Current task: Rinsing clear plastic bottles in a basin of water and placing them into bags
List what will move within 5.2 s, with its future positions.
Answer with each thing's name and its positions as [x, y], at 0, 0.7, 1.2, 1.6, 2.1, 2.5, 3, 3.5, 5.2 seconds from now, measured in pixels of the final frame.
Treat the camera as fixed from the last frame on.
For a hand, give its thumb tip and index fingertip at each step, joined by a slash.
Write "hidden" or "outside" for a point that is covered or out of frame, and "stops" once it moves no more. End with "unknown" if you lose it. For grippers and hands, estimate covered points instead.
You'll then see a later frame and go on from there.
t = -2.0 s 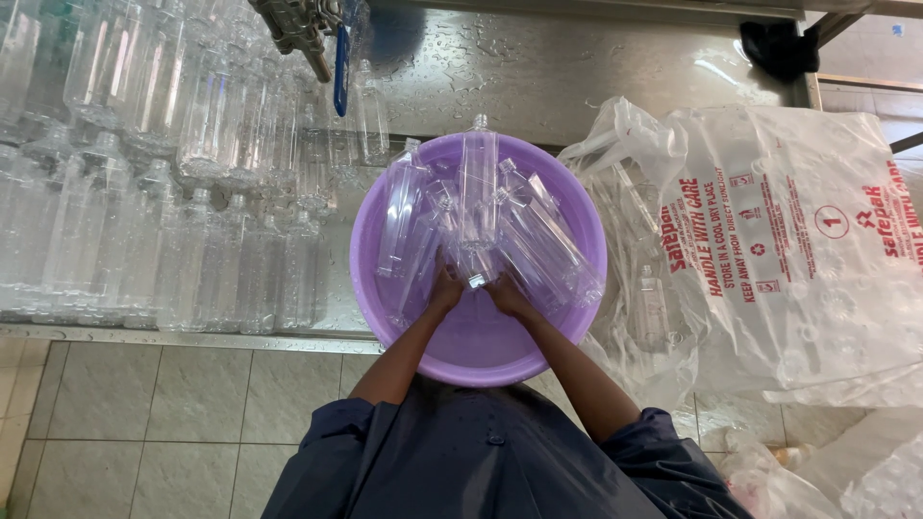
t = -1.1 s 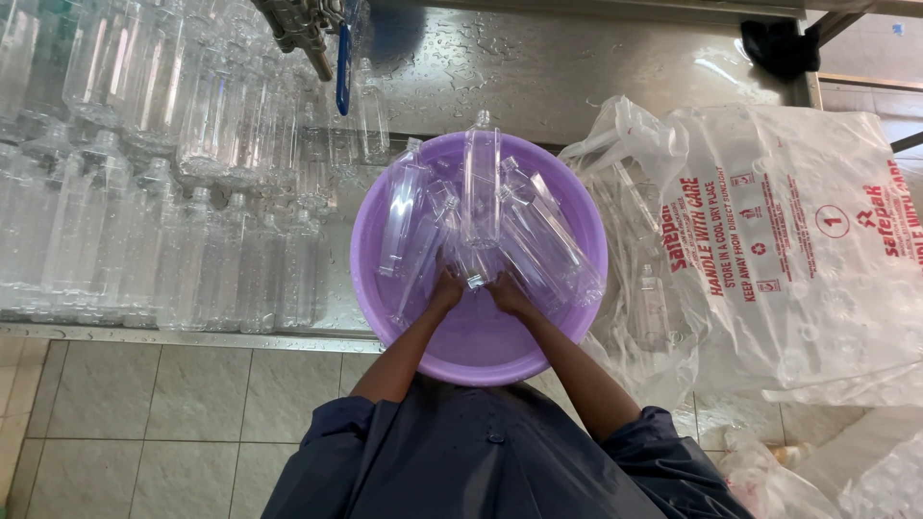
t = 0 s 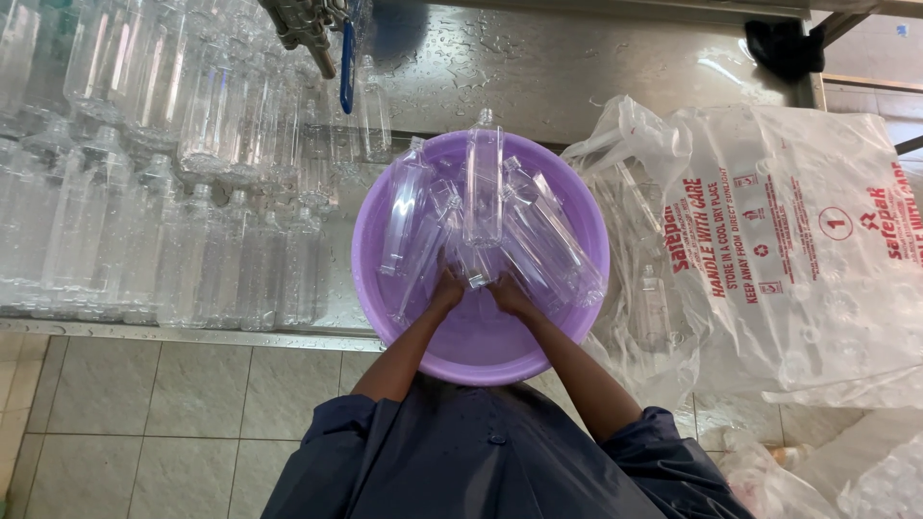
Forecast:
clear plastic bottle: [463, 254] [466, 255] [467, 257] [465, 258] [467, 259] [466, 312] [462, 347] [451, 367] [440, 294]
clear plastic bottle: [492, 257] [495, 258] [495, 260] [494, 261] [495, 262] [505, 312] [516, 348] [519, 362] [495, 296]
left hand: [475, 279]/[455, 254] [479, 276]/[468, 268] [479, 276]/[458, 257] [473, 276]/[460, 260] [478, 273]/[467, 268] [476, 278]/[452, 291] [466, 317]/[463, 324] [441, 364]/[435, 332] [442, 289]/[450, 271]
right hand: [470, 277]/[485, 288] [478, 280]/[493, 291] [476, 280]/[491, 291] [478, 282]/[490, 288] [478, 278]/[491, 283] [491, 291]/[519, 284] [520, 332]/[527, 326] [550, 396]/[535, 355] [517, 356]/[521, 297]

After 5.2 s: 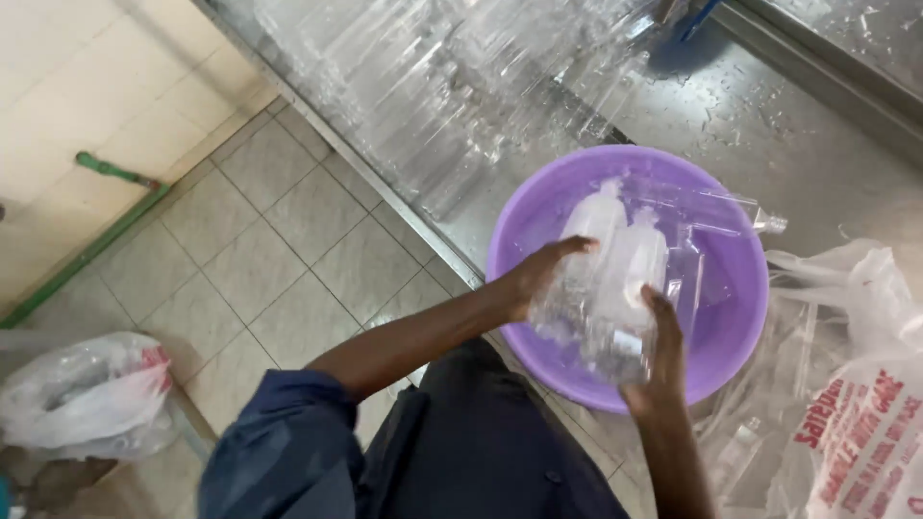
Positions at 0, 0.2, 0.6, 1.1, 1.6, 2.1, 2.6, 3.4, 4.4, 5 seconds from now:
clear plastic bottle: [578, 264] [570, 283] [566, 285] [529, 240] [520, 209] [521, 185] [523, 200] [486, 161] [486, 165] [490, 183]
clear plastic bottle: [627, 298] [631, 323] [614, 309] [575, 275] [560, 256] [575, 246] [585, 238] [569, 192] [498, 200] [505, 194]
clear plastic bottle: [612, 103] [612, 103] [612, 103] [612, 103] [612, 103] [612, 103] [612, 103] [612, 103] [612, 103] [623, 82]
left hand: [590, 257]/[596, 255] [586, 271]/[591, 263] [571, 257]/[581, 256] [546, 233]/[562, 264] [535, 194]/[552, 234] [539, 175]/[564, 241] [535, 190]/[563, 244] [490, 150]/[544, 209] [493, 187]/[479, 160] [513, 241]/[529, 203]
right hand: [600, 363]/[654, 313] [590, 381]/[653, 330] [600, 362]/[644, 313] [608, 306]/[570, 304] [599, 290]/[578, 292] [622, 286]/[566, 265] [634, 284]/[573, 253] [616, 245]/[553, 212] [499, 217]/[502, 207] [590, 112]/[636, 106]

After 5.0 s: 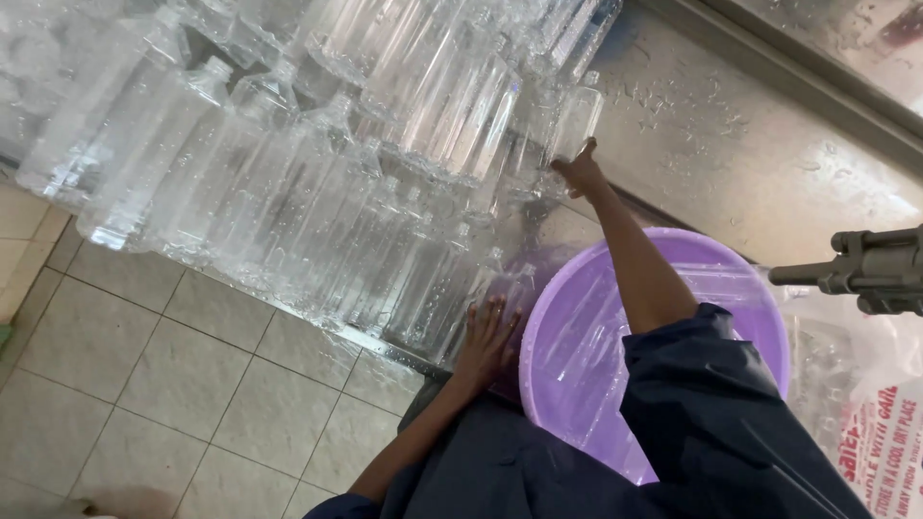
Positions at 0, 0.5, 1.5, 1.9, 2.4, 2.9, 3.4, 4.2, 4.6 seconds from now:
clear plastic bottle: hidden hidden hidden hidden [591, 359] [617, 376] [585, 396] [607, 350] [614, 353]
clear plastic bottle: hidden hidden hidden hidden hidden hidden outside [665, 359] [641, 354]
clear plastic bottle: [574, 127] [560, 193] [561, 170] [555, 186] stops
left hand: [512, 349]/[522, 312] [502, 288]/[479, 256] [485, 270]/[484, 257] [462, 319]/[467, 297] [542, 354]/[554, 334] [613, 415]/[600, 347] [598, 392]/[566, 341] [611, 349]/[600, 312] [628, 360]/[632, 335]
right hand: [545, 166]/[589, 143] [521, 173]/[558, 148] [540, 151]/[595, 150] [519, 168]/[583, 149] [634, 327]/[636, 280] [680, 441]/[738, 417] [722, 508]/[731, 474] [642, 376]/[661, 355] [624, 357]/[619, 352]

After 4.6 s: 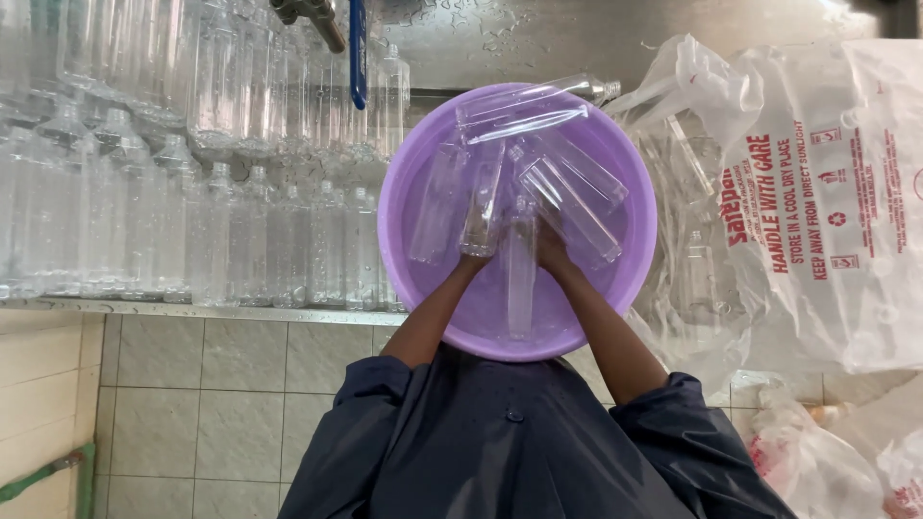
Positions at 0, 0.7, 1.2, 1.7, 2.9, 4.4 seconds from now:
clear plastic bottle: [531, 213] [529, 217] [527, 217] [527, 218] [528, 221] [513, 224]
left hand: [510, 221]/[499, 196] [500, 209]/[494, 187] [513, 216]/[474, 176] [512, 215]/[481, 178] [496, 218]/[473, 185] [511, 236]/[474, 195]
right hand: [514, 222]/[513, 221] [513, 219]/[517, 201] [518, 234]/[523, 217] [513, 207]/[522, 198] [507, 231]/[506, 214] [509, 225]/[495, 218]

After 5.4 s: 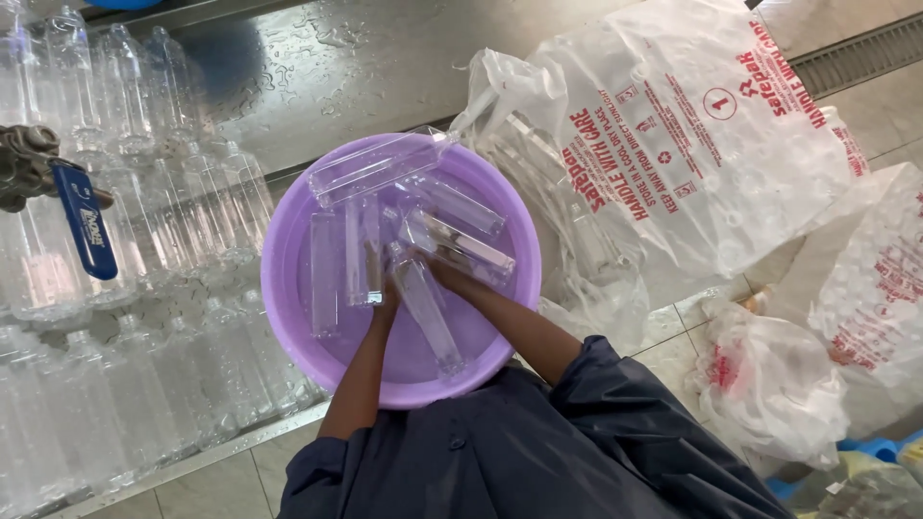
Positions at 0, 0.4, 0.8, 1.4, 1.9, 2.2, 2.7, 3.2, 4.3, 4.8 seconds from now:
clear plastic bottle: [384, 265] [383, 264] [379, 268] [377, 261] [392, 302] [387, 312] [339, 315] [296, 268] [354, 316] [355, 296]
clear plastic bottle: [423, 247] [422, 244] [419, 246] [416, 240] [436, 280] [453, 280] [468, 255] [482, 192] [439, 284] [397, 304]
left hand: [374, 252]/[364, 235] [377, 250]/[358, 231] [376, 246]/[359, 228] [379, 254]/[368, 233] [401, 282]/[370, 281] [391, 292]/[367, 297] [349, 323]/[310, 291] [263, 280]/[240, 215] [363, 307]/[383, 293] [367, 308]/[377, 274]
right hand: [419, 257]/[407, 242] [400, 250]/[403, 248] [410, 255]/[401, 245] [399, 250]/[409, 226] [417, 267]/[430, 250] [419, 276]/[431, 235] [454, 271]/[451, 197] [498, 199]/[499, 120] [441, 274]/[438, 254] [408, 406]/[386, 363]

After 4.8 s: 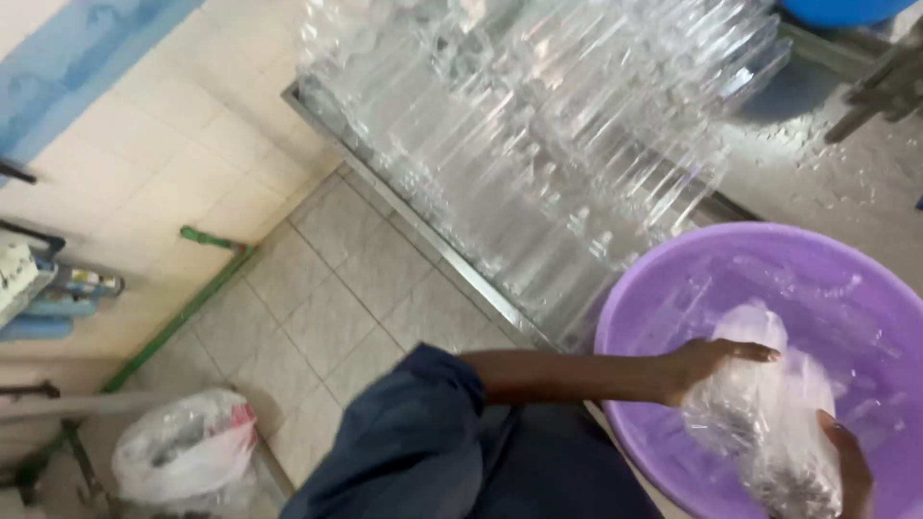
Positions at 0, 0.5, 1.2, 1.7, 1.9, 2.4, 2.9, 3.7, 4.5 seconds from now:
clear plastic bottle: [733, 375] [707, 374] [677, 400] [652, 405] [666, 405] [678, 400] [678, 389] [613, 334] [555, 267]
clear plastic bottle: [793, 437] [767, 457] [733, 483] [721, 475] [745, 477] [759, 494] [789, 483] [687, 381] [587, 287]
left hand: [750, 400]/[758, 381] [724, 370]/[737, 381] [697, 365]/[715, 370] [675, 376]/[654, 370] [698, 374]/[672, 372] [707, 362]/[711, 416] [690, 338]/[727, 409] [607, 288]/[652, 337] [558, 284]/[549, 244]

